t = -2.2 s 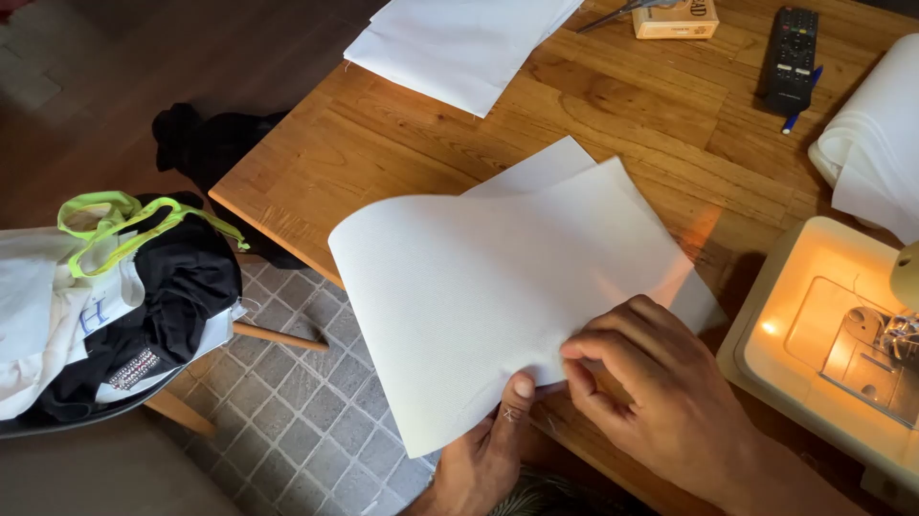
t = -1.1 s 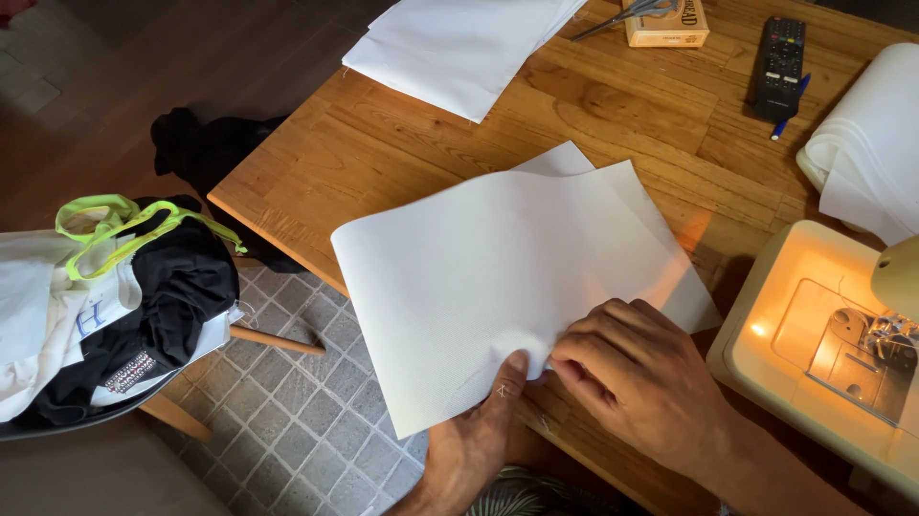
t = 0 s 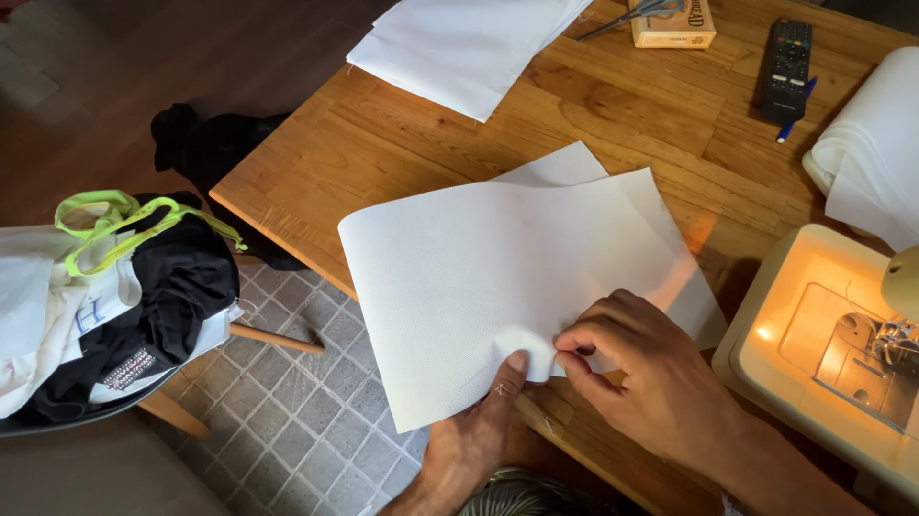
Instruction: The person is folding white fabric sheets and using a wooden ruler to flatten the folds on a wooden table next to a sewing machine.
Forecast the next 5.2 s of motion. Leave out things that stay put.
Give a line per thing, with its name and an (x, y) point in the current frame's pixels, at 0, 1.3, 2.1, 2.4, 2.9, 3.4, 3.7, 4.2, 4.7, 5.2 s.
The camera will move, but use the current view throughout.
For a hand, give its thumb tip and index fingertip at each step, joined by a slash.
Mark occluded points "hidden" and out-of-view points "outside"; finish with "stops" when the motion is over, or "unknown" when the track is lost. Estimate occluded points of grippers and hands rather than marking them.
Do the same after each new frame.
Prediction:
folded white fabric sheet: (513, 278) (504, 271) (504, 271) (507, 275) (516, 279) (511, 285) (516, 287) (525, 283) (526, 285) (526, 299)
left hand: (521, 356)/(519, 331) (542, 365)/(547, 366) (548, 368)/(535, 371) (550, 372)/(531, 370) (552, 371)/(544, 342) (550, 380)/(528, 366) (544, 376)/(519, 329) (551, 367)/(550, 367) (543, 371)/(555, 371) outside
right hand: (559, 353)/(564, 351) (564, 365)/(570, 367) (573, 361)/(584, 376) (580, 357)/(591, 375) (600, 339)/(604, 356) (634, 323)/(638, 331) (566, 370)/(574, 353) (576, 359)/(576, 368) (766, 426)/(746, 411) (776, 501)/(767, 474)

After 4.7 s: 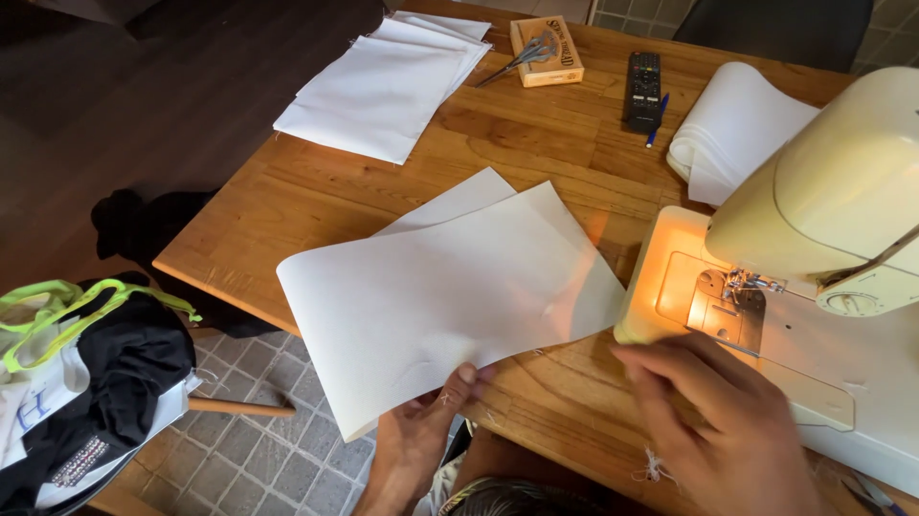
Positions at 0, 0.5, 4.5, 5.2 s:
folded white fabric sheet: (445, 294) (447, 306) (389, 314) (414, 320)
left hand: (473, 367)/(489, 368) (502, 503)/outside (256, 279)/(250, 257) (301, 258)/(308, 253)
right hand: (634, 366)/(619, 358) (692, 446)/(683, 425) (530, 433)/(557, 370) (528, 432)/(550, 362)

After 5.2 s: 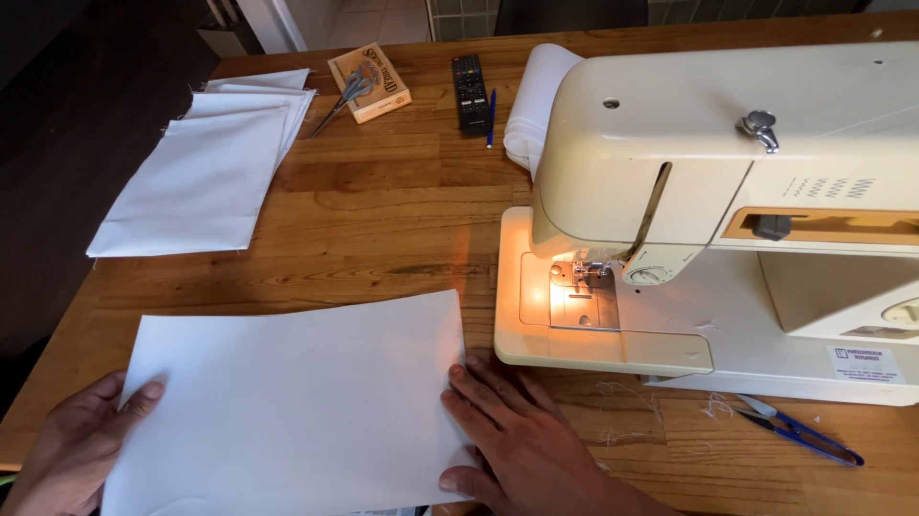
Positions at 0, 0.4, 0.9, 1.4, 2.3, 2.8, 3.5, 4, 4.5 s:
folded white fabric sheet: (294, 409) (298, 401) (302, 396) (303, 442) (331, 208) (472, 408) (534, 426) (452, 408) (356, 411)
left hand: (156, 385)/(167, 375) (169, 363)/(178, 353) (138, 364)/(137, 348) (196, 338)/(203, 268) (214, 377)/(217, 344) (275, 428)/(273, 444) (319, 438)/(318, 446) (247, 379)/(240, 380) (216, 332)/(210, 328)
right hand: (441, 478)/(447, 394) (438, 476)/(442, 393) (462, 459)/(459, 392) (222, 329)/(207, 229) (525, 200)/(521, 212) unknown

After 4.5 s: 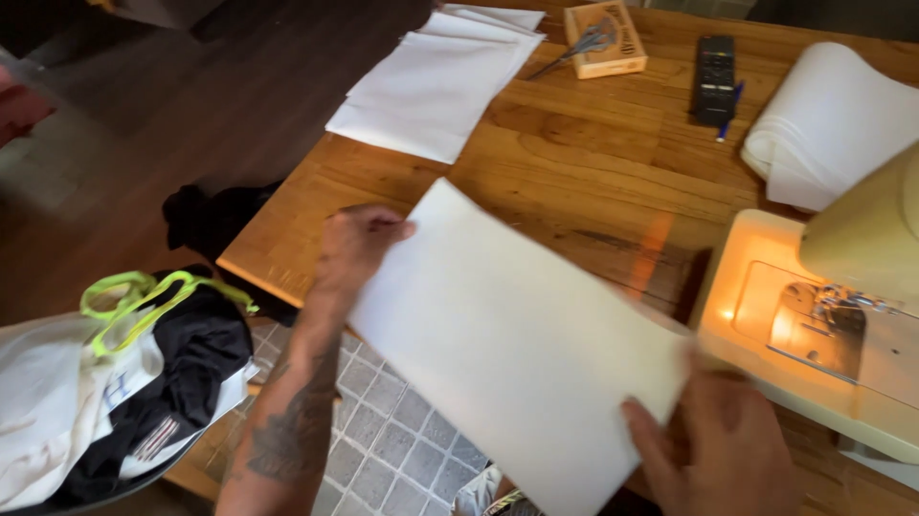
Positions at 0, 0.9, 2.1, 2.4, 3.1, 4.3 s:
folded white fabric sheet: (517, 344) (477, 305) (486, 285) (484, 284) (490, 282) (464, 293)
left hand: (412, 228)/(406, 223) (366, 218)/(354, 222) (361, 227)/(365, 211) (334, 273)/(363, 219) (316, 288)/(366, 214) (307, 295)/(368, 195)
right hand: (635, 401)/(692, 347) (572, 395)/(590, 325) (557, 378)/(582, 305) (556, 371)/(583, 308) (611, 361)/(611, 315) (536, 408)/(608, 299)

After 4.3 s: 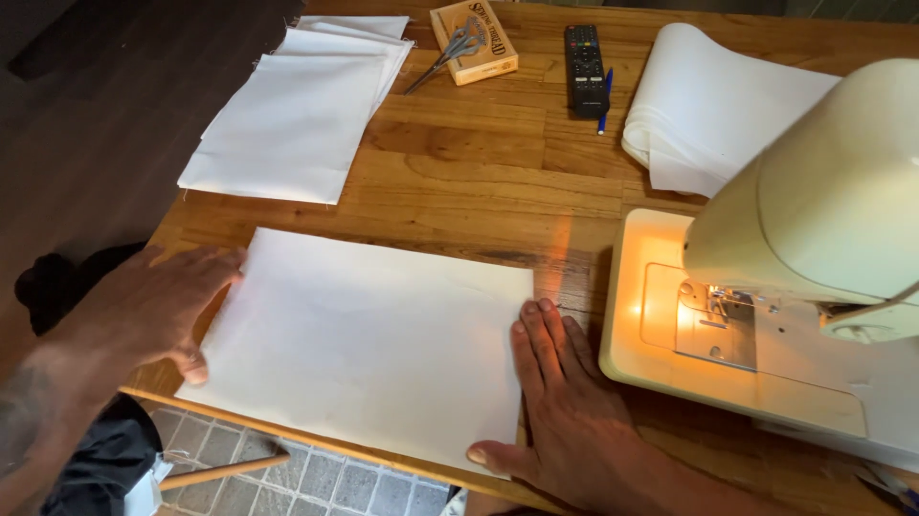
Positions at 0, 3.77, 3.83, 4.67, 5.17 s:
folded white fabric sheet: (373, 344) (348, 350) stops
pale wooden ruler: hidden (552, 389) (555, 377) (540, 314) (526, 379)
left hand: (191, 387)/(242, 254) (475, 458)/(489, 271) stops
right hand: (472, 451)/(519, 325) (649, 483)/(591, 410) (639, 486)/(590, 407) (595, 408)/(577, 342) (603, 443)/(571, 390)

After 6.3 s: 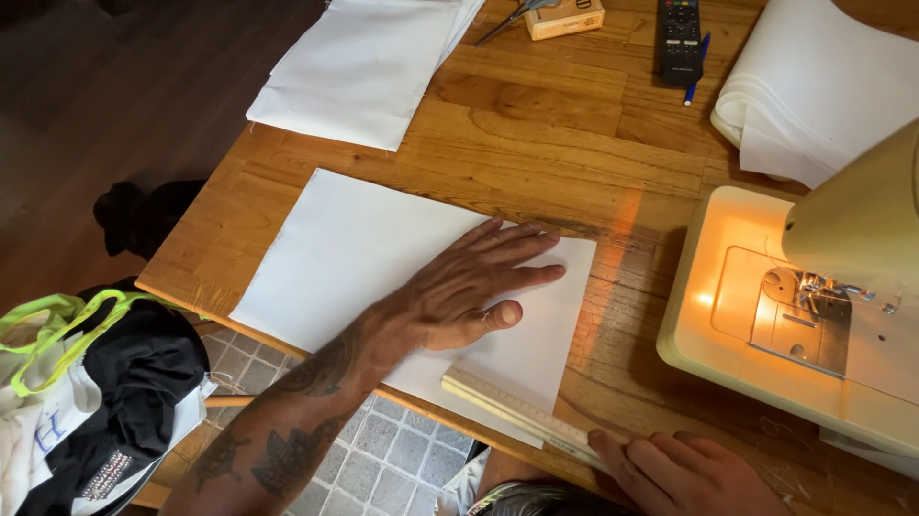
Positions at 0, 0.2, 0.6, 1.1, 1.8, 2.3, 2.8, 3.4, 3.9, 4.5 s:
folded white fabric sheet: (414, 297) (414, 294) (418, 292) (418, 293) (417, 296) (395, 282) (405, 301) (367, 285) (379, 276) (334, 289)
pale wooden ruler: (531, 419) (520, 445) (582, 389) (616, 335) (634, 312) (609, 382) (571, 296) (484, 252) (483, 238) (463, 279)
left hand: (515, 317)/(563, 272) (514, 320)/(563, 272) (513, 322)/(558, 240) (542, 364)/(569, 246) (529, 395)/(551, 229) (462, 393)/(535, 234) (532, 438)/(540, 364) (337, 287)/(314, 244) (296, 268)/(252, 231) (428, 469)/(422, 429)
right hand: (632, 472)/(601, 434) (632, 477)/(593, 448) (670, 451)/(628, 399) (686, 417)/(663, 367) (696, 427)/(693, 403) (705, 450)/(672, 422) (643, 371)/(635, 349) (554, 281)/(552, 277) (538, 267)/(536, 258) (519, 295)/(513, 288)

